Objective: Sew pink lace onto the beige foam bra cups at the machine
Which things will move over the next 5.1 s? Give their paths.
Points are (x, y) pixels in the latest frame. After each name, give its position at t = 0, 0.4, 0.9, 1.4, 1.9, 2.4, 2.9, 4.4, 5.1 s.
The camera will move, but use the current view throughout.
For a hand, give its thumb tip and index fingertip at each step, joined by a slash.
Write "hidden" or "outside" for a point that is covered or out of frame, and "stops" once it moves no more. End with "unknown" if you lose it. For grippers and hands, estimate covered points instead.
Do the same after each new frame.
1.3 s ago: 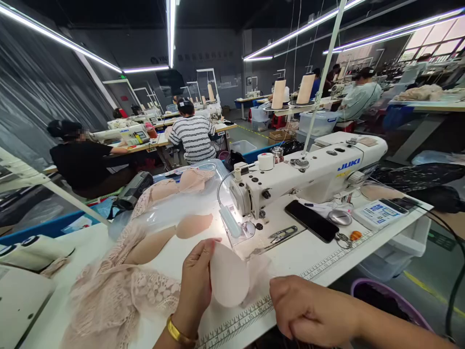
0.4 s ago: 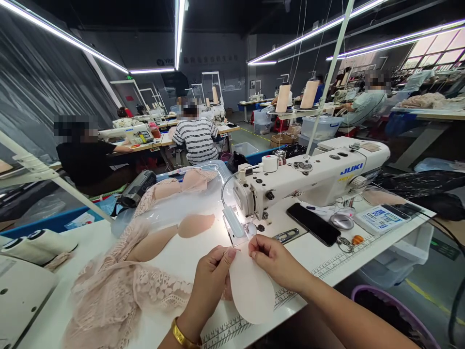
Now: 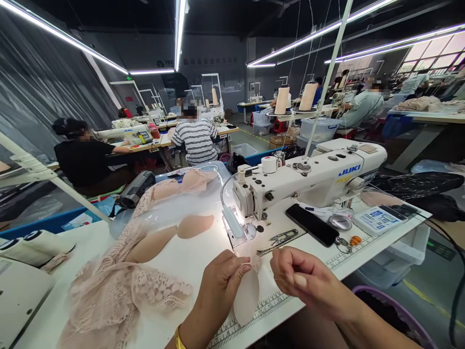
pale beige oval bra cup piece: (246, 296) (231, 286) (246, 281) (238, 305) (256, 311) (254, 300) (255, 297) (249, 247) (248, 246)
pink lace piece: (254, 263) (254, 263) (240, 284) (220, 294) (241, 303) (238, 288) (239, 281) (261, 268) (260, 269)
left hand: (246, 264)/(252, 264) (232, 263)/(243, 258) (222, 307)/(220, 306) (223, 287)/(218, 265) (219, 284)/(245, 280) (238, 272)/(250, 267) (247, 271)/(254, 266) (251, 267)/(243, 274) (248, 267)/(240, 272)
right hand: (292, 274)/(292, 280) (294, 295)/(297, 294) (268, 275)/(260, 281) (278, 339)/(266, 299) (262, 299)/(260, 249) (263, 296)/(259, 254) (261, 289)/(258, 250) (265, 238)/(255, 241) (265, 236)/(257, 241)

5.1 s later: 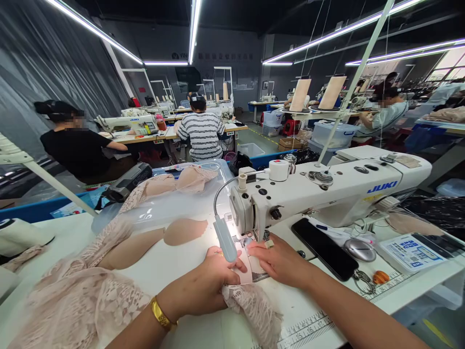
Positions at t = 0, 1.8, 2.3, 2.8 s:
pale beige oval bra cup piece: (243, 268) hidden (244, 254) (245, 249)
pink lace piece: (254, 304) hidden (253, 265) (253, 260)

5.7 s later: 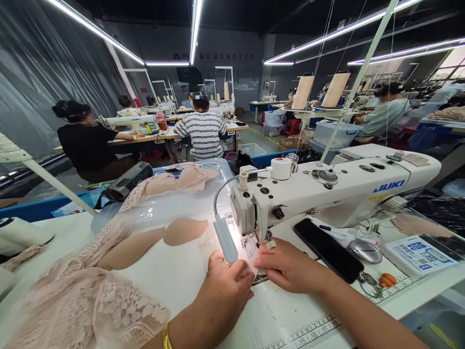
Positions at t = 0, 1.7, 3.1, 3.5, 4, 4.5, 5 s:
pink lace piece: (248, 264) outside hidden hidden hidden hidden hidden
pink lace piece: hidden hidden (206, 336) (208, 332) outside outside (204, 269)
pale beige oval bra cup piece: hidden hidden (184, 237) (191, 231) (193, 348) outside (215, 282)
right hand: (270, 264)/(261, 271) (250, 292)/(245, 296) (225, 276)/(230, 282) (227, 271)/(230, 277) (248, 272)/(241, 273) outside/(202, 340) (233, 288)/(224, 300)

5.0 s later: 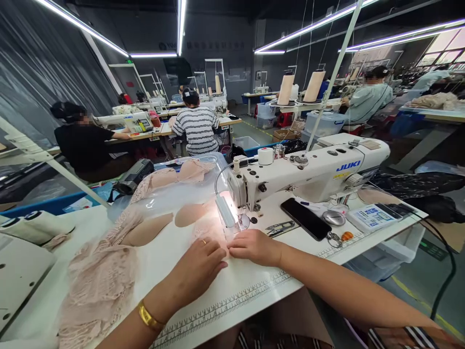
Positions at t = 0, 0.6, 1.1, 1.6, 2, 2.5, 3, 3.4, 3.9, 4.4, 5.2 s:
pink lace piece: (209, 236) (207, 234) (207, 232) (207, 233) (217, 225) (226, 227) (227, 225) (210, 214) (203, 243) (208, 266) (211, 264)
pale beige oval bra cup piece: (218, 242) (222, 234) (227, 233) (230, 233) (237, 235) (238, 235) (238, 235) (216, 216) (208, 243) (221, 275) (225, 268)
left hand: (221, 254)/(222, 262) (226, 242)/(225, 252) (233, 238)/(233, 246) (235, 239)/(237, 244) (237, 231)/(240, 231) (236, 227)/(240, 226) (233, 222)/(235, 227) (229, 222)/(233, 230) (176, 275)/(179, 264) (203, 259)/(208, 252) (216, 257)/(220, 246)
right hand: (232, 247)/(226, 256) (246, 246)/(239, 247) (251, 239)/(246, 242) (251, 237)/(244, 240) (252, 233)/(245, 235) (252, 231)/(246, 233) (253, 231)/(245, 232) (249, 231)/(243, 231) (222, 244)/(226, 229) (230, 281)/(230, 256) (235, 263)/(240, 243)

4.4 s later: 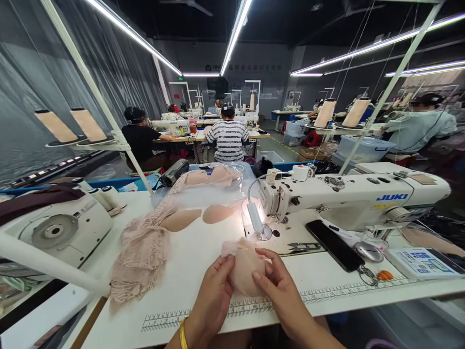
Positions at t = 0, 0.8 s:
left hand: (233, 252)/(235, 248) (246, 253)/(247, 245)
right hand: (256, 278)/(255, 257) (262, 263)/(265, 248)

